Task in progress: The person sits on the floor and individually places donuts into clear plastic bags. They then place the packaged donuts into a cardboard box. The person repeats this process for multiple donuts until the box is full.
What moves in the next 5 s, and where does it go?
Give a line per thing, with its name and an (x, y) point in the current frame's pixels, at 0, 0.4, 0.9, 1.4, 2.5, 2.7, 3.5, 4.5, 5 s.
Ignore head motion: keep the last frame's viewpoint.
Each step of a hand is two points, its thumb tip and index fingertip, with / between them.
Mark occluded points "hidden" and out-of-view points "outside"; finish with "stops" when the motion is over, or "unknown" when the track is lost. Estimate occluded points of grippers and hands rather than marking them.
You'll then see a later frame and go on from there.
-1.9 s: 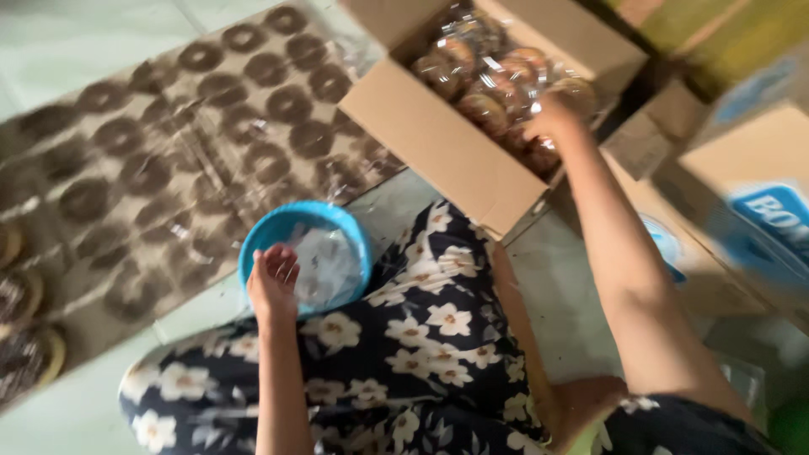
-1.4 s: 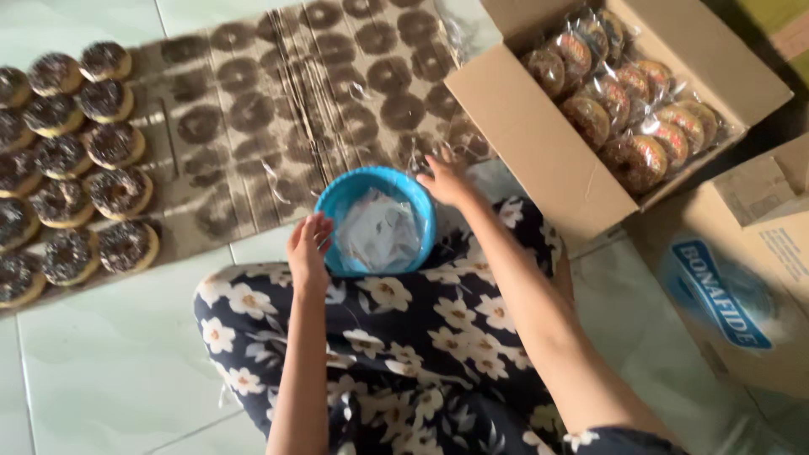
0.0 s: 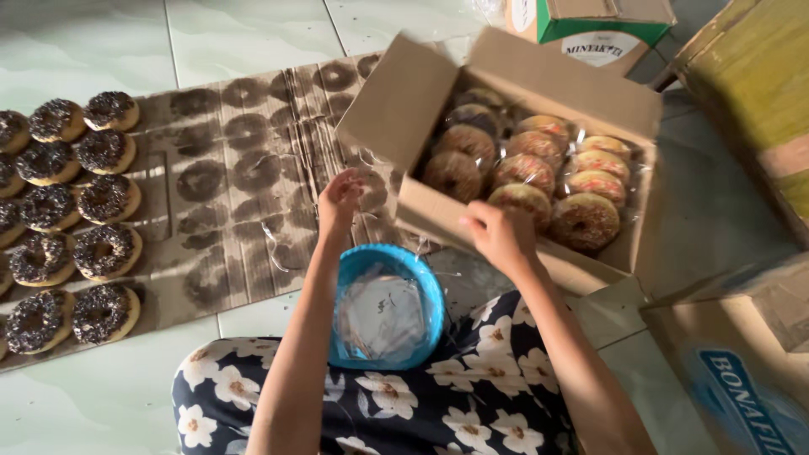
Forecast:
brown Bonafide cardboard box: (518, 171) (493, 194) (550, 297) (500, 183) (523, 193) (524, 195) (522, 208) (502, 200) (510, 199)
left hand: (359, 186)/(354, 170) (371, 251)/(352, 201) (421, 241)/(419, 222) (474, 154)/(427, 108) (390, 80)/(412, 118) (373, 72)/(390, 115) (376, 59)/(397, 85) (561, 195)/(584, 145) (605, 125)/(596, 124)
right hand: (460, 217)/(469, 215) (475, 220)/(481, 192) (580, 235)/(582, 219) (589, 136)/(629, 133) (459, 116)/(432, 105) (458, 146)/(432, 131) (462, 159)/(441, 152) (650, 197)/(638, 206) (657, 160)/(668, 118)

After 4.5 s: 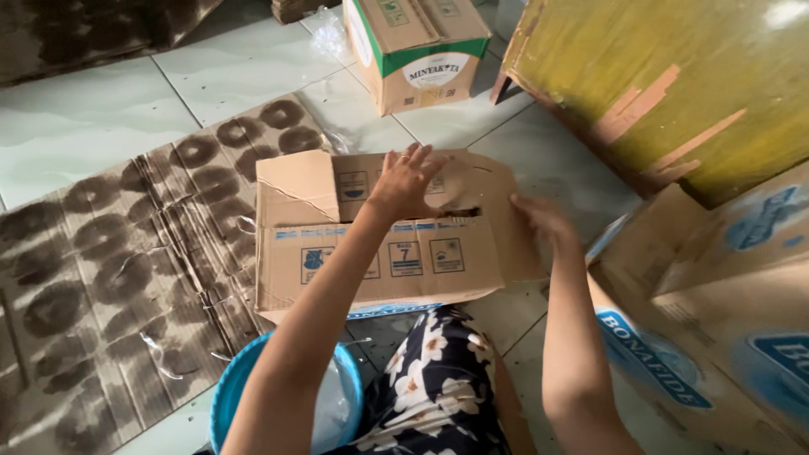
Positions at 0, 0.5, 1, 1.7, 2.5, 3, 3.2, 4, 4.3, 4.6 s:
brown Bonafide cardboard box: (392, 231) (390, 229) (378, 225) (388, 229) (525, 186) (551, 190) (543, 201) stops
green and brown Minyakita cardboard box: (415, 51) (415, 51) (415, 51) (415, 51) (415, 51) (415, 51) (415, 51) (411, 32) (375, 66) (269, 166)
left hand: (440, 214)/(446, 161) (457, 140)/(449, 140) (454, 145)/(445, 134) (295, 259)/(300, 236) (449, 124)/(435, 106) (440, 261)/(431, 237) (373, 249)/(341, 215) (355, 266)/(309, 225) (344, 253)/(298, 216) (313, 259)/(248, 243)
right hand: (523, 193)/(519, 202) (504, 163)/(499, 124) (431, 200)/(432, 188) (486, 250)/(474, 252) (572, 281)/(551, 262) (544, 272)/(544, 273) (492, 243)/(511, 232) (400, 19)/(415, 20) (350, 41)/(358, 43) (273, 239)/(292, 238)

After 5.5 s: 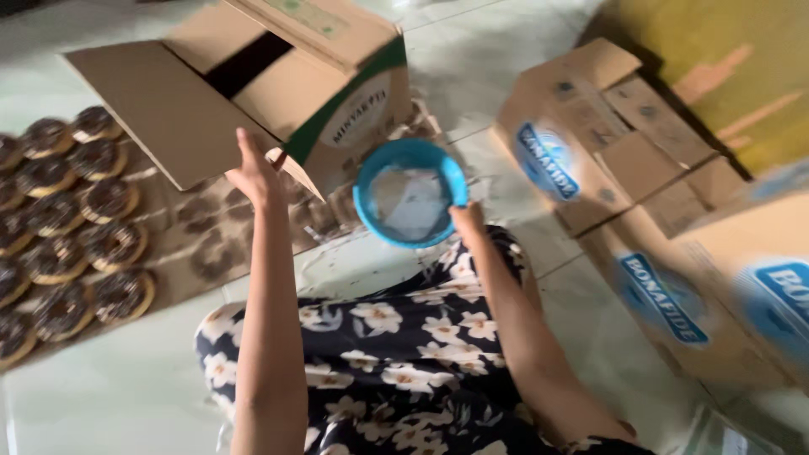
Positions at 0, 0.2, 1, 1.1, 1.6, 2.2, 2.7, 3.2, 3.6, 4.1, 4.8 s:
blue plastic basket of clear bags: (411, 193) (386, 216) (464, 169) (468, 164) (418, 150) (402, 146) (415, 112) (416, 81) (385, 44) (302, 219) (282, 235)
green and brown Minyakita cardboard box: (291, 88) (321, 66) (572, 101) (572, 101) (572, 101) (572, 101) (572, 101) (572, 101) (572, 101) (572, 101) (520, 73)
stained cardboard sheet with donuts: (196, 221) (196, 221) (196, 221) (196, 221) (196, 221) (175, 218) (174, 213) (197, 202) (189, 203) (208, 195) (185, 193)
left hand: (240, 132)/(241, 130) (278, 103)/(288, 107) (335, 186)/(313, 167) (297, 232)/(273, 203) (277, 244)/(245, 222) (208, 237)/(152, 242) (217, 236)/(162, 237) (255, 243)/(211, 228) (260, 252)/(230, 231) (236, 232)/(237, 229) (272, 288)/(254, 249)
right hand: (450, 207)/(454, 211) (428, 225)/(432, 227) (501, 180)/(509, 175) (502, 183)/(507, 177) (453, 169)/(453, 181) (432, 151)/(441, 160) (447, 122)/(450, 128) (454, 74)/(464, 76) (427, 53)/(433, 56) (341, 221)/(355, 233) (496, 92)/(512, 92)

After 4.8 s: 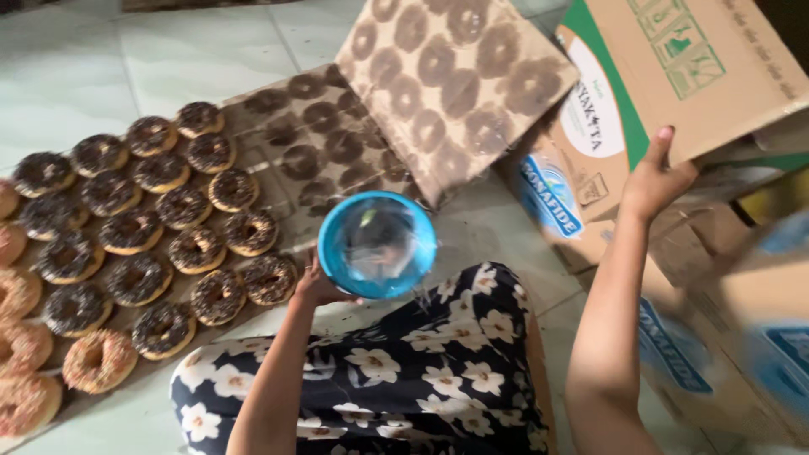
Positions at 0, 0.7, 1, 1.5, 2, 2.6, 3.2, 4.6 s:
blue plastic basket of clear bags: (377, 245) (440, 259) (440, 259) (440, 259) (426, 287) (385, 296) stops
green and brown Minyakita cardboard box: (657, 101) (646, 117) (658, 129) (543, 88) (410, 119) (435, 132) stops
stained cardboard sheet with donuts: (278, 190) (301, 185) (313, 187) (302, 204) (287, 189) stops
left hand: (355, 297)/(336, 252) (362, 234)/(361, 212) (375, 243)/(380, 218) (375, 255)/(372, 243) (376, 297)/(368, 271) (345, 211)/(321, 191) (329, 146)/(315, 126) (409, 223)/(399, 192)
right hand: (668, 128)/(679, 128) (689, 155)/(704, 159) (716, 176)/(724, 180) (588, 114)/(580, 111) (390, 174)/(405, 177) (422, 197)/(422, 175) (416, 134)/(431, 151) (529, 111)/(548, 88)

